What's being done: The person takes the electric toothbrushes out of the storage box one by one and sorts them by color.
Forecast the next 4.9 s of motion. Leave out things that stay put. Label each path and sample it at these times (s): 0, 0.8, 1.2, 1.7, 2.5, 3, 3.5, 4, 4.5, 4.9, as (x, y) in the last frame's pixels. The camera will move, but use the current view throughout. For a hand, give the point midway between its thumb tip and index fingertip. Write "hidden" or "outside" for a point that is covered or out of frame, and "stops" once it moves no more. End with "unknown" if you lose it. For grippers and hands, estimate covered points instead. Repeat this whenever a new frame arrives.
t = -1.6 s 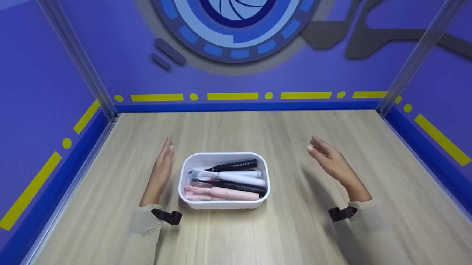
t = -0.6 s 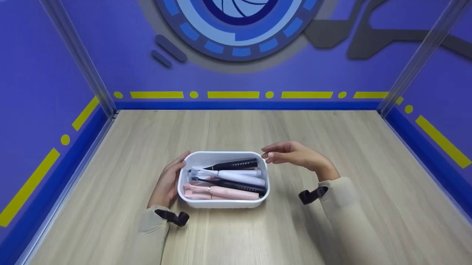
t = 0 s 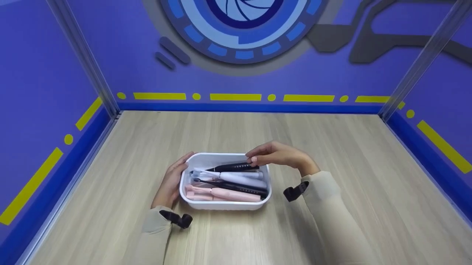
white electric toothbrush: (234, 178) (234, 178) (234, 178) (233, 178) (233, 177) (234, 175) (234, 173) (236, 169) (241, 167) (244, 165)
right hand: (252, 162) (236, 171) (234, 176) (230, 182) (232, 182) (233, 179) (233, 176) (236, 172) (241, 168) (244, 167)

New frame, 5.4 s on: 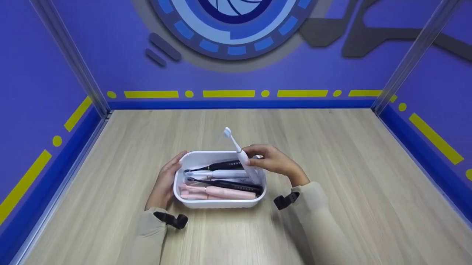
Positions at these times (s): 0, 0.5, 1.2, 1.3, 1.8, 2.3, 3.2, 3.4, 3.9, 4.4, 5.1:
white electric toothbrush: (245, 160) (249, 156) (254, 154) (255, 152) (259, 147) (263, 143) (273, 133) (277, 132) (279, 131) (280, 134) (279, 136)
right hand: (245, 160) (250, 158) (256, 155) (257, 154) (262, 148) (266, 144) (277, 134) (280, 134) (283, 133) (283, 134) (283, 137)

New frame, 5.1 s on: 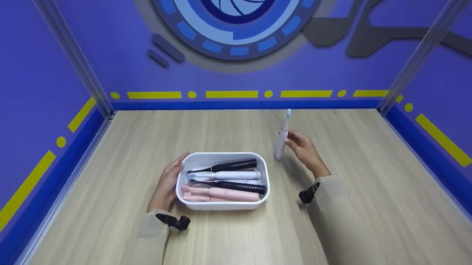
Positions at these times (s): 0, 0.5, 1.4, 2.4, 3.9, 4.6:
right hand: (287, 138) (287, 139) (288, 139) (297, 134) (260, 158) (243, 176)

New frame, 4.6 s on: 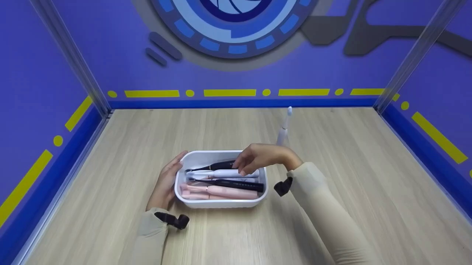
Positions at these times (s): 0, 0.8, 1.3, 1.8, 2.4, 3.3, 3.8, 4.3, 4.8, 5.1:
black electric toothbrush: (229, 183) (229, 183) (229, 183) (230, 184) (230, 184) (229, 184) (230, 183) (230, 180) (230, 175) (231, 172)
right hand: (241, 174) (237, 182) (237, 184) (237, 188) (237, 188) (237, 187) (238, 186) (237, 184) (237, 179) (238, 176)

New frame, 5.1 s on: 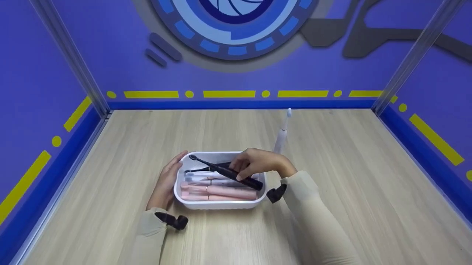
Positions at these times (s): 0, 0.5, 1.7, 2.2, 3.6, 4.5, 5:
black electric toothbrush: (231, 174) (233, 170) (257, 148) (274, 142) (316, 133) (320, 134) (319, 136)
right hand: (237, 178) (239, 175) (261, 157) (278, 152) (315, 143) (320, 142) (319, 143)

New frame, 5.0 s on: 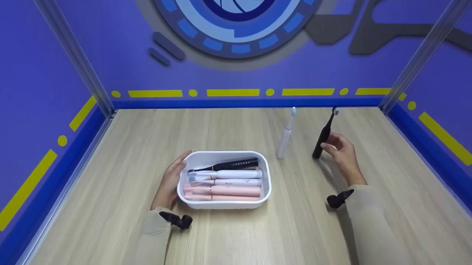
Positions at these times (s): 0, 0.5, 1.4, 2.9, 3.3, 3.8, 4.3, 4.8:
right hand: (324, 142) (324, 144) (325, 145) (332, 145) (332, 148) (323, 149) (308, 150) (294, 151)

